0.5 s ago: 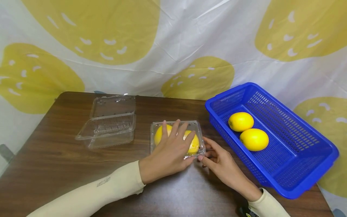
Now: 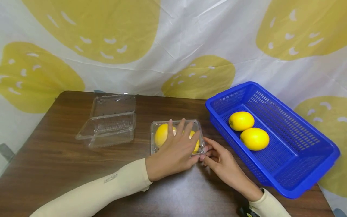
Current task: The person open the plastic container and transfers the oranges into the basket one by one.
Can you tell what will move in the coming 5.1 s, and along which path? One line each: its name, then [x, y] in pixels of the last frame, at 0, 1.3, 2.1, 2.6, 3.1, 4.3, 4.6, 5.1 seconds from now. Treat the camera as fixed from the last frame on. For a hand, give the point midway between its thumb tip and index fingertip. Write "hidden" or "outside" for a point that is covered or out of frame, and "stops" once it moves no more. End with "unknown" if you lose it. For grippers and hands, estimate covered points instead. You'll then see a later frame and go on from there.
left hand: [201, 142] [203, 143] [202, 143] [202, 141] [200, 137] [203, 134] [205, 136] [201, 138]

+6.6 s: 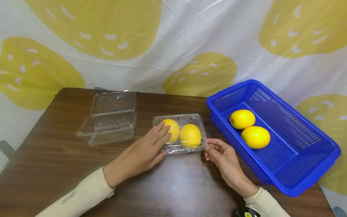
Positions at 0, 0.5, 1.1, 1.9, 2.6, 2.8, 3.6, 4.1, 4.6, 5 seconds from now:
left hand: [171, 141] [165, 141] [164, 141] [165, 134] [161, 121] [161, 118] [162, 110] [160, 109] [158, 109] [160, 118]

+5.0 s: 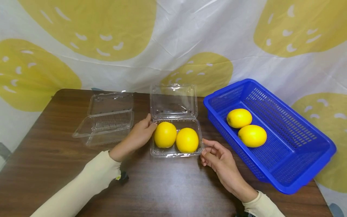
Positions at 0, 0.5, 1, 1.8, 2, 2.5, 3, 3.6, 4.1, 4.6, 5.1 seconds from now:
left hand: [158, 118] [155, 125] [154, 129] [155, 135] [155, 137] [155, 139] stops
right hand: [202, 143] [202, 143] [202, 144] [202, 143] [202, 143] [203, 144] [202, 139] [187, 138] [178, 137] [173, 136] [169, 134]

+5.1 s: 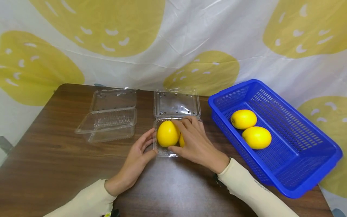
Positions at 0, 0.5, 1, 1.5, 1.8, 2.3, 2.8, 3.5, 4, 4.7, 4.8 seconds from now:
yellow orange: [168, 134] [168, 134] [172, 131] [182, 130] [186, 130] [194, 130] [205, 125] [216, 118] [230, 108] [244, 105] [245, 105]
right hand: [172, 133] [172, 134] [176, 132] [185, 131] [189, 131] [196, 132] [206, 127] [218, 120] [230, 112] [242, 107] [244, 106]

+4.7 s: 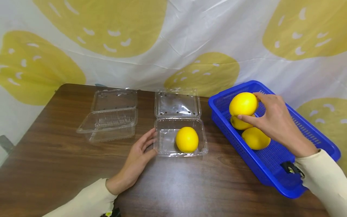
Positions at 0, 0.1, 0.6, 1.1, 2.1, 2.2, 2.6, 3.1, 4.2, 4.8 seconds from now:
yellow orange: [243, 105] [245, 106] [253, 105] [263, 106] [256, 116] stops
right hand: [242, 107] [244, 107] [252, 106] [260, 110] [267, 111] [265, 110] [259, 108] [243, 107] [206, 120] [195, 131]

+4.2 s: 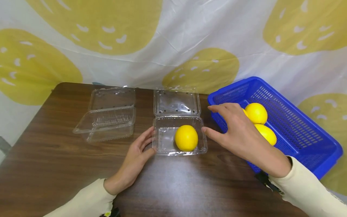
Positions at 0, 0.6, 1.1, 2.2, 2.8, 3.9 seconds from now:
yellow orange: [186, 137] [186, 137] [186, 137] [185, 136] [185, 136] [203, 119]
right hand: [206, 118] [195, 130] [191, 132] [188, 134] [187, 134] [204, 118]

